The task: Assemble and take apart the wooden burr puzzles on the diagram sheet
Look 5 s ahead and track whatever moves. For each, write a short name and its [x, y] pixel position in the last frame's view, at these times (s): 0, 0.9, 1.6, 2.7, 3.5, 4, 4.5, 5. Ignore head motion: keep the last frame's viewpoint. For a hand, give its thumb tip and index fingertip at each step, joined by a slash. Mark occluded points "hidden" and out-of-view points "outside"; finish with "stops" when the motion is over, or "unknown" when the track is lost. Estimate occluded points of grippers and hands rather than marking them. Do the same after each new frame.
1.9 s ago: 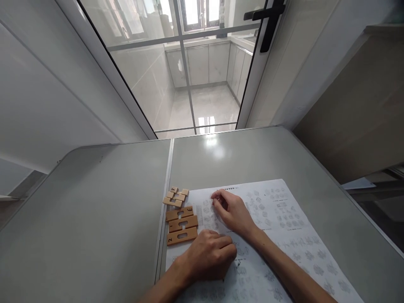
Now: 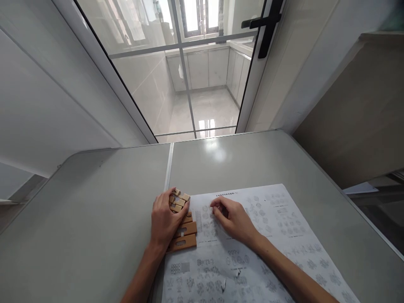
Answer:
light notched wooden block: [182, 195] [198, 202] [232, 235] [235, 224] [223, 212] [215, 215] [217, 220] [216, 220]
light notched wooden block: [176, 208] [188, 212] [218, 241] [212, 227] [215, 222] [214, 218] [216, 222] [217, 223]
light notched wooden block: [179, 202] [192, 208] [225, 237] [221, 234] stops
left hand: [185, 201]/[176, 189] [198, 211]/[193, 192] [233, 252]/[229, 217] [231, 249]/[218, 212] [226, 240]/[217, 207] [223, 231]/[213, 202] [226, 238]/[217, 207] [225, 238]/[215, 209]
right hand: [216, 208]/[213, 212] [217, 205]/[214, 207] [225, 197]/[223, 199] [228, 220]/[227, 219] [224, 213]/[225, 213] [219, 215]/[226, 222] [218, 218]/[236, 226] [217, 220]/[237, 226]

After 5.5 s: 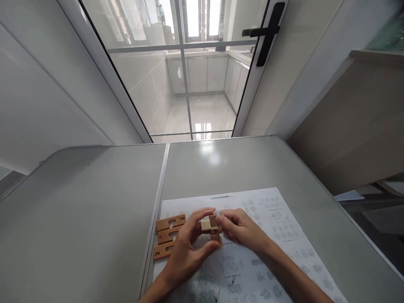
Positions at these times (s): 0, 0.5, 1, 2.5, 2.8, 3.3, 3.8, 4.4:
light notched wooden block: [212, 224] [212, 222] [209, 225] [210, 226] [210, 227] [210, 222] [199, 211] [199, 212]
light notched wooden block: [215, 230] [211, 232] [210, 237] [213, 234] [214, 234] [212, 230] [201, 217] [201, 218]
left hand: [219, 242]/[215, 213] [208, 222]/[212, 221] [210, 224]/[212, 226] [224, 256]/[215, 217] [225, 257]/[215, 217] [222, 249]/[212, 213] [210, 228]/[201, 204] [211, 229]/[201, 204]
right hand: [215, 218]/[229, 234] [215, 226]/[224, 239] [214, 224]/[229, 243] [215, 216]/[227, 234] [214, 216]/[228, 234] [219, 210]/[229, 234] [216, 215]/[218, 218] [214, 254]/[209, 223]

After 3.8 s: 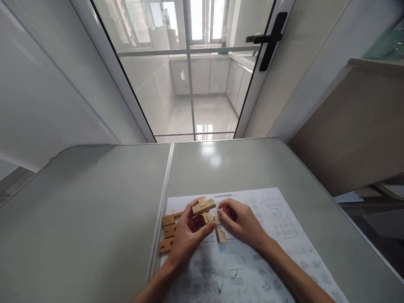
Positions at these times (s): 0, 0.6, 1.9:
light notched wooden block: [220, 230] [218, 229] [221, 221]
right hand: [219, 211]/[221, 214] [218, 247]/[213, 219] [223, 230]/[210, 219]

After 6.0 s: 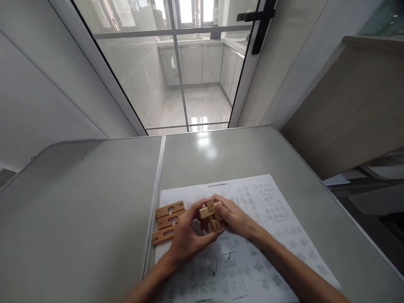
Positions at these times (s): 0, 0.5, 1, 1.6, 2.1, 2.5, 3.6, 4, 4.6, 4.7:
light notched wooden block: [209, 210] [211, 211] [205, 207] [205, 215] [207, 200] [242, 170] [271, 185] stops
light notched wooden block: [212, 215] [214, 216] [209, 213] [208, 215] [208, 201] [242, 172] [270, 186] stops
light notched wooden block: [216, 219] [216, 219] [212, 211] [208, 213] [210, 198] [242, 173] [271, 190] stops
left hand: [220, 231]/[212, 201] [223, 232]/[214, 203] [220, 229]/[209, 199] [219, 232]/[210, 200] [210, 219]/[198, 187] [202, 216]/[205, 203] [166, 246]/[159, 219] [164, 243]/[158, 217] stops
right hand: [213, 203]/[209, 212] [217, 207]/[209, 202] [214, 203]/[209, 206] [212, 203]/[220, 221] [215, 190]/[224, 218] [244, 173]/[238, 184] [272, 193]/[270, 199] [237, 238]/[237, 250] [234, 239]/[232, 246] [234, 239]/[232, 247]

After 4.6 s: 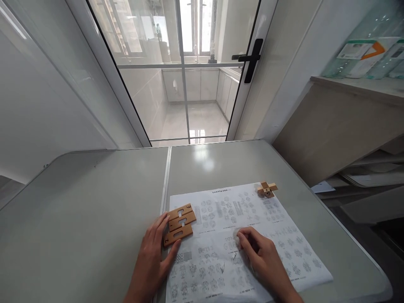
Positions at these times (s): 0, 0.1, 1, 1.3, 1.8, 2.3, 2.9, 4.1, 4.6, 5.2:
brown slotted wooden slat marked 3: [180, 211] [180, 211] [180, 211] [180, 211] [180, 211] [179, 214] [180, 214] [183, 213] [198, 204] [198, 199]
brown slotted wooden slat marked 2: [178, 234] [178, 234] [178, 234] [178, 234] [178, 234] [182, 237] [184, 238] [183, 247] [185, 244] [204, 202]
left hand: [175, 239]/[170, 216] [175, 239]/[170, 217] [175, 238]/[170, 216] [175, 239]/[170, 217] [175, 239]/[171, 218] [177, 241]/[170, 220] [178, 242]/[171, 218] [179, 222]/[183, 221] [192, 201]/[197, 199] [189, 198]/[193, 196]
right hand: [239, 234]/[237, 243] [239, 234]/[237, 244] [239, 235]/[238, 245] [239, 234]/[238, 245] [238, 237]/[238, 246] [238, 237]/[237, 246] [239, 237]/[238, 246] [192, 249]/[188, 245] [183, 253]/[182, 249] [207, 206]/[206, 211]

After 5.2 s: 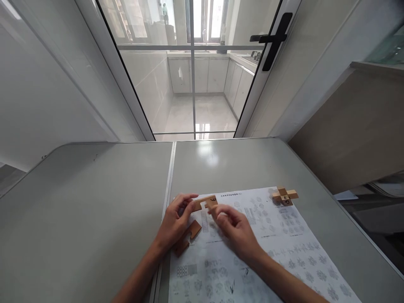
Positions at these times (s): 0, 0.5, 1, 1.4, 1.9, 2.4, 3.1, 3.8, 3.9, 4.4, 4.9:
brown slotted wooden slat marked 3: [204, 202] [208, 204] [208, 205] [207, 205] [207, 206] [206, 208] [214, 218] [213, 217] [213, 217] [215, 218] [203, 204]
brown slotted wooden slat marked 2: [214, 212] [224, 205] [222, 206] [221, 207] [221, 208] [220, 209] [209, 218] [209, 219] [209, 219] [210, 219] [199, 207]
left hand: [194, 202]/[198, 198] [198, 203]/[200, 201] [197, 205]/[200, 200] [196, 205]/[197, 195] [196, 207]/[196, 195] [197, 209]/[197, 197] [205, 216]/[206, 203] [204, 213]/[202, 202] [205, 214]/[202, 203] [206, 215]/[203, 204] [194, 203]/[192, 195]
right hand: [216, 215]/[214, 219] [229, 198]/[224, 205] [224, 201]/[218, 199] [221, 204]/[217, 202] [221, 204]/[217, 202] [220, 205]/[216, 203] [210, 220]/[209, 215] [206, 225]/[207, 216] [206, 225]/[207, 217] [205, 226]/[207, 218] [205, 228]/[207, 212]

